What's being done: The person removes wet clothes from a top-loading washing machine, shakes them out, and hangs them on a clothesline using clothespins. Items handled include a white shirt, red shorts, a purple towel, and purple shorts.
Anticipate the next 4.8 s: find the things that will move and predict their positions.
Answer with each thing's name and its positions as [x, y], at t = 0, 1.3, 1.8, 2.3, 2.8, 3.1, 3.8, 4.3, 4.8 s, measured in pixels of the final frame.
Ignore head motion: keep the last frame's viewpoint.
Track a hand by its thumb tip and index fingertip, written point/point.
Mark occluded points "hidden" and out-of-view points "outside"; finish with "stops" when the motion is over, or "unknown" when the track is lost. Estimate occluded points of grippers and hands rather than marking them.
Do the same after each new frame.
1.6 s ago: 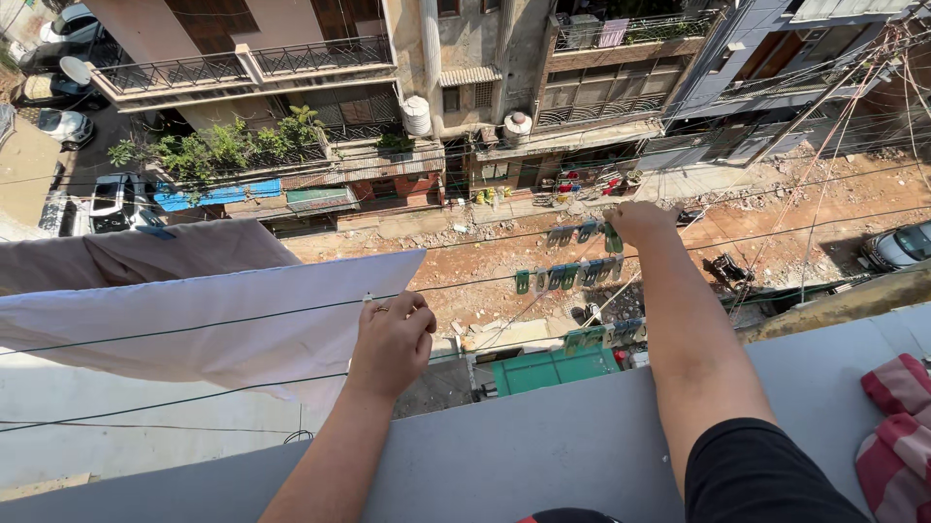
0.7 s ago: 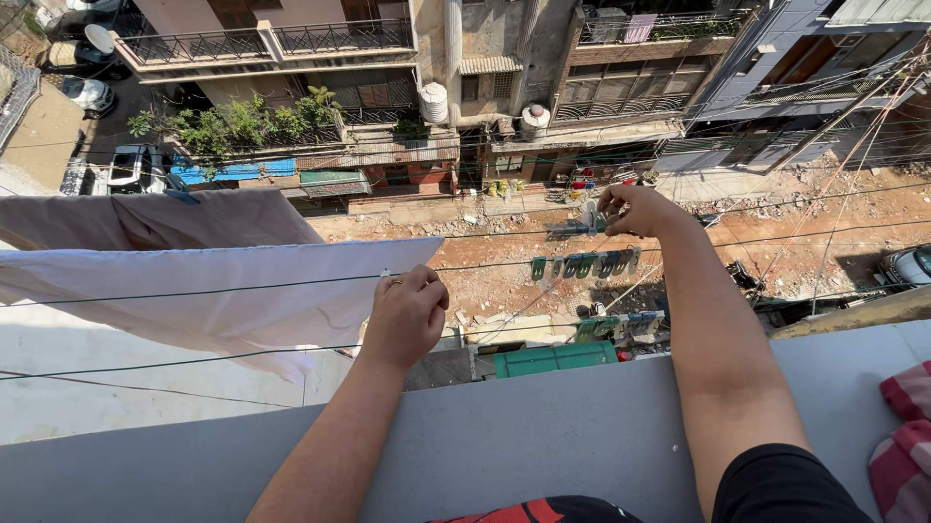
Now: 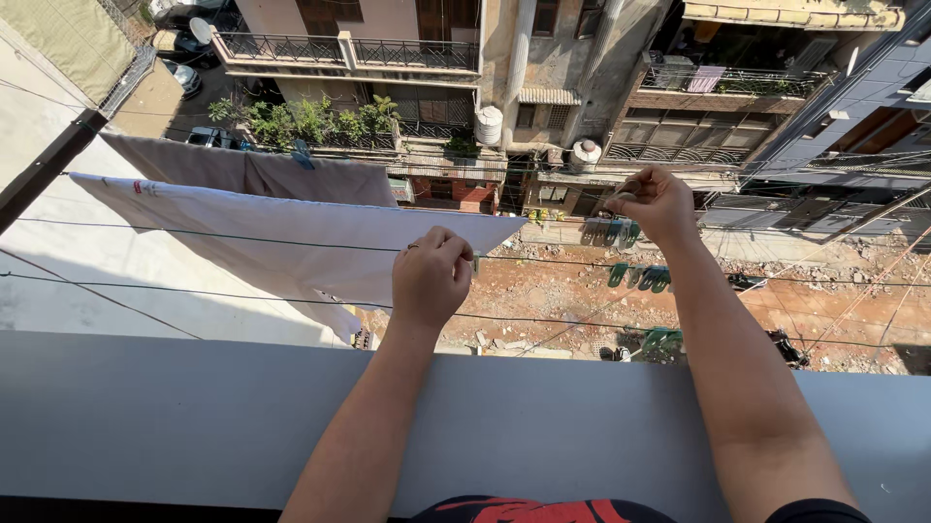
beige clothespin: [626, 196] [398, 190] [311, 223] [311, 223] [311, 223] hidden hidden hidden hidden
left hand: [462, 258]/[466, 260] [286, 255]/[289, 245] [256, 258]/[254, 239] outside/[49, 516] outside outside unknown
right hand: [612, 203]/[628, 188] [378, 205]/[387, 184] [361, 185]/[353, 167] [162, 421]/[144, 435] outside outside outside outside outside

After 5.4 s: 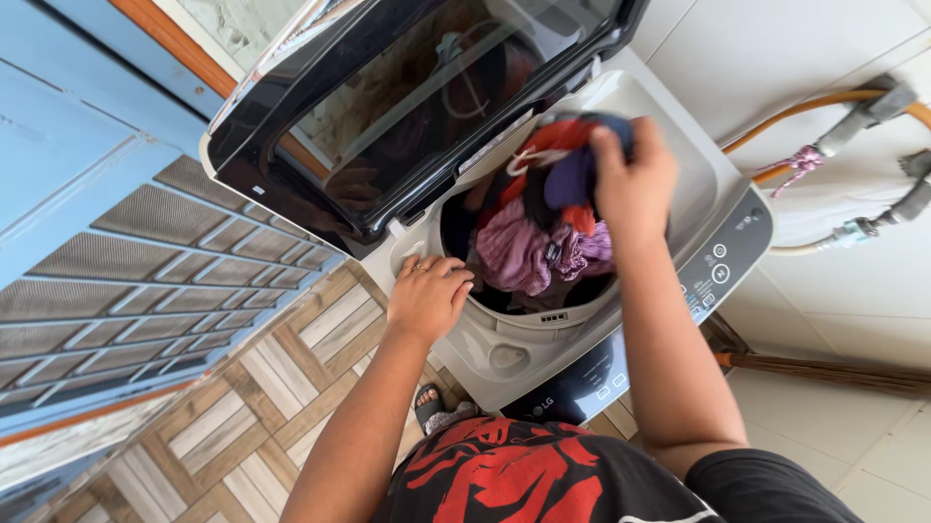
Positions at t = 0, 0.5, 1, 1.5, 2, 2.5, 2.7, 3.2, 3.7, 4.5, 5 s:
red drawstring shorts: [564, 163] [593, 173] [614, 164] [654, 169] [896, 351] outside outside outside outside outside outside
light purple patterned shorts: [535, 250] [556, 252] [564, 267] [521, 292] [521, 292] [521, 292] [521, 292] [521, 292] hidden hidden hidden
left hand: [467, 285]/[468, 280] [463, 282]/[466, 278] [466, 288]/[466, 271] [493, 299]/[468, 247] [610, 374]/[579, 255] [693, 391]/[703, 368] [752, 404]/[770, 376] outside outside outside outside
right hand: [604, 149]/[620, 155] [636, 203]/[644, 190] [719, 183]/[718, 165] [714, 104]/[702, 114] [884, 342]/[892, 302] outside outside outside outside outside outside

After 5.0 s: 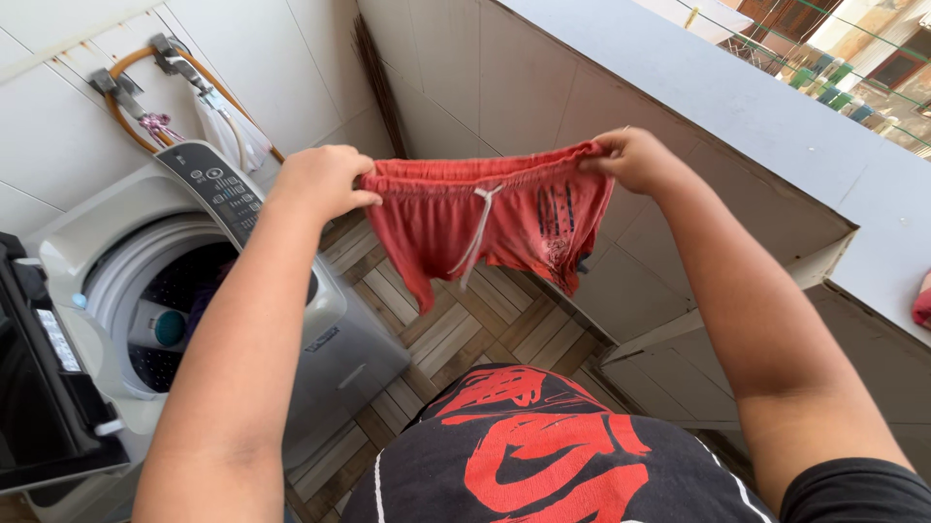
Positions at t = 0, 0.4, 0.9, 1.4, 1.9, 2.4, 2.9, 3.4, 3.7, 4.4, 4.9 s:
red drawstring shorts: [487, 218] [522, 118] [494, 279] [481, 103] [528, 292] [587, 219] [663, 123] [731, 36] outside outside outside
left hand: [381, 198]/[367, 173] [454, 252]/[443, 234] [399, 240]/[388, 219] [346, 111]/[307, 93] [434, 258]/[427, 252] [470, 200]/[460, 200] [556, 72]/[542, 47] outside outside outside outside
right hand: [581, 165]/[579, 155] [599, 197]/[601, 189] [591, 220]/[586, 219] [688, 125]/[684, 103] [610, 246]/[609, 242] [714, 187]/[714, 174] [783, 88]/[788, 75] [746, 91]/outside [631, 106]/[634, 73] outside outside

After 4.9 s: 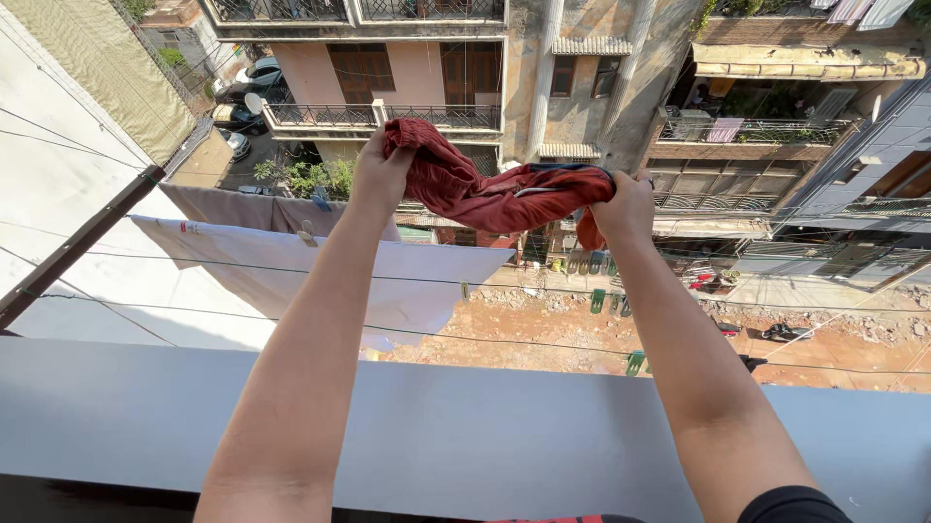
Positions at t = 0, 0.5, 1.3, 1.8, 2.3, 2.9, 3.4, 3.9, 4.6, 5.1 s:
red drawstring shorts: [498, 192] [490, 225] [517, 263] [504, 230] [508, 297] [520, 298] [525, 291] [524, 284] [529, 292] [517, 284]
green clothespin: hidden hidden hidden hidden hidden hidden hidden [603, 300] [548, 237] [536, 233]
left hand: [413, 137]/[415, 128] [483, 184]/[488, 169] [454, 204]/[443, 172] [429, 184]/[431, 146] [381, 241]/[391, 239] [387, 245]/[389, 247] [380, 246]/[389, 248] [388, 256]/[399, 237] [381, 251]/[399, 247] [382, 248]/[399, 246]
right hand: [594, 200]/[606, 185] [498, 232]/[524, 187] [566, 209]/[561, 206] [562, 216]/[576, 181] [595, 253]/[598, 252] [627, 253]/[632, 258] [679, 253]/[694, 245] [600, 288]/[616, 303] [554, 240]/[557, 229] [518, 263]/[498, 234]

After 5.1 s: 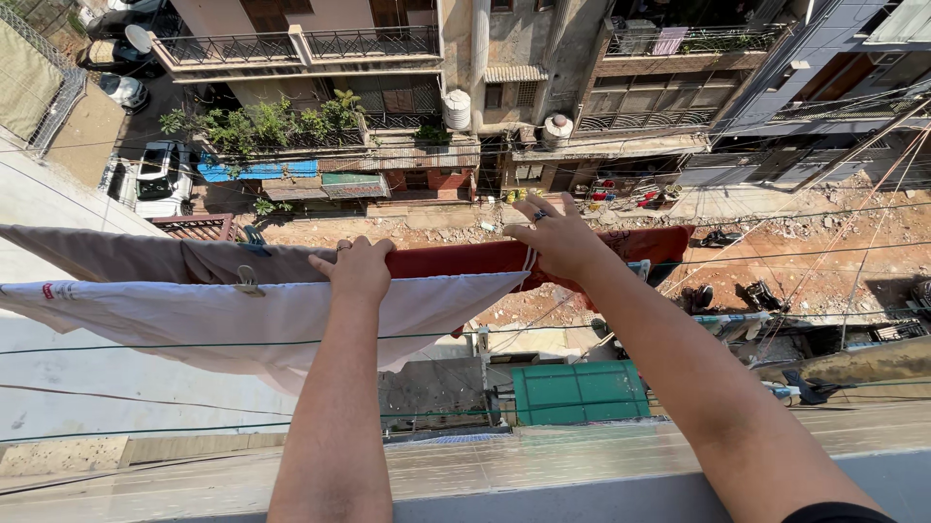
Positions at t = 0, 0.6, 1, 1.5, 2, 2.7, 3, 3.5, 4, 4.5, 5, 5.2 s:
red drawstring shorts: [516, 261] [527, 257] [522, 228] [542, 215] stops
left hand: [372, 261]/[391, 253] [366, 260]/[385, 236] [376, 225]/[382, 207] [327, 466]/[333, 448] outside unknown
right hand: [539, 257]/[514, 226] [551, 202]/[556, 197] [597, 320]/[596, 306] [550, 393]/[535, 362] outside unknown

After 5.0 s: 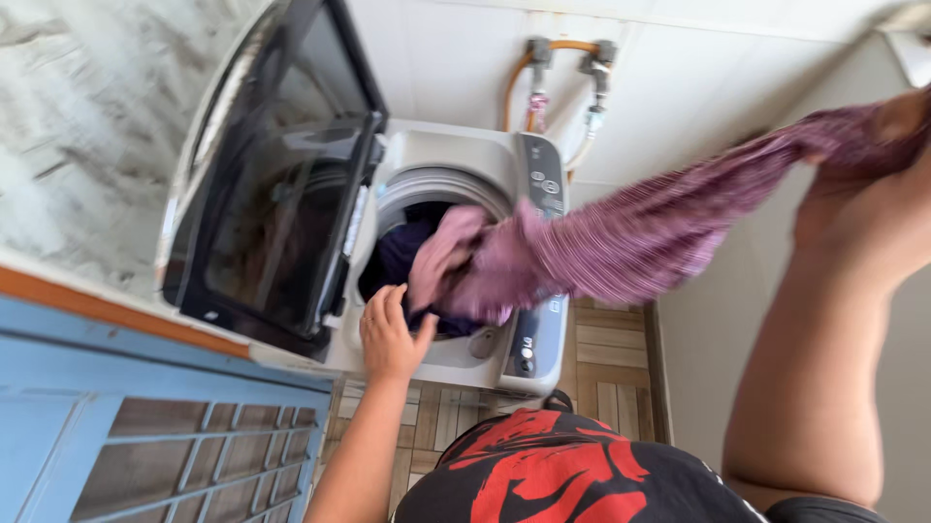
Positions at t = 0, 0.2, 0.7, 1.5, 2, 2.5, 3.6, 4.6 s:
light purple patterned shorts: [640, 232] [669, 294] [722, 320] [736, 339] [825, 466] outside outside outside
left hand: [433, 314]/[399, 282] [524, 343]/[507, 250] [622, 306]/[634, 266] [815, 295]/[775, 316] [807, 354]/[857, 365] outside outside outside
right hand: outside/[927, 123] outside outside [851, 387]/[841, 376] outside outside outside outside

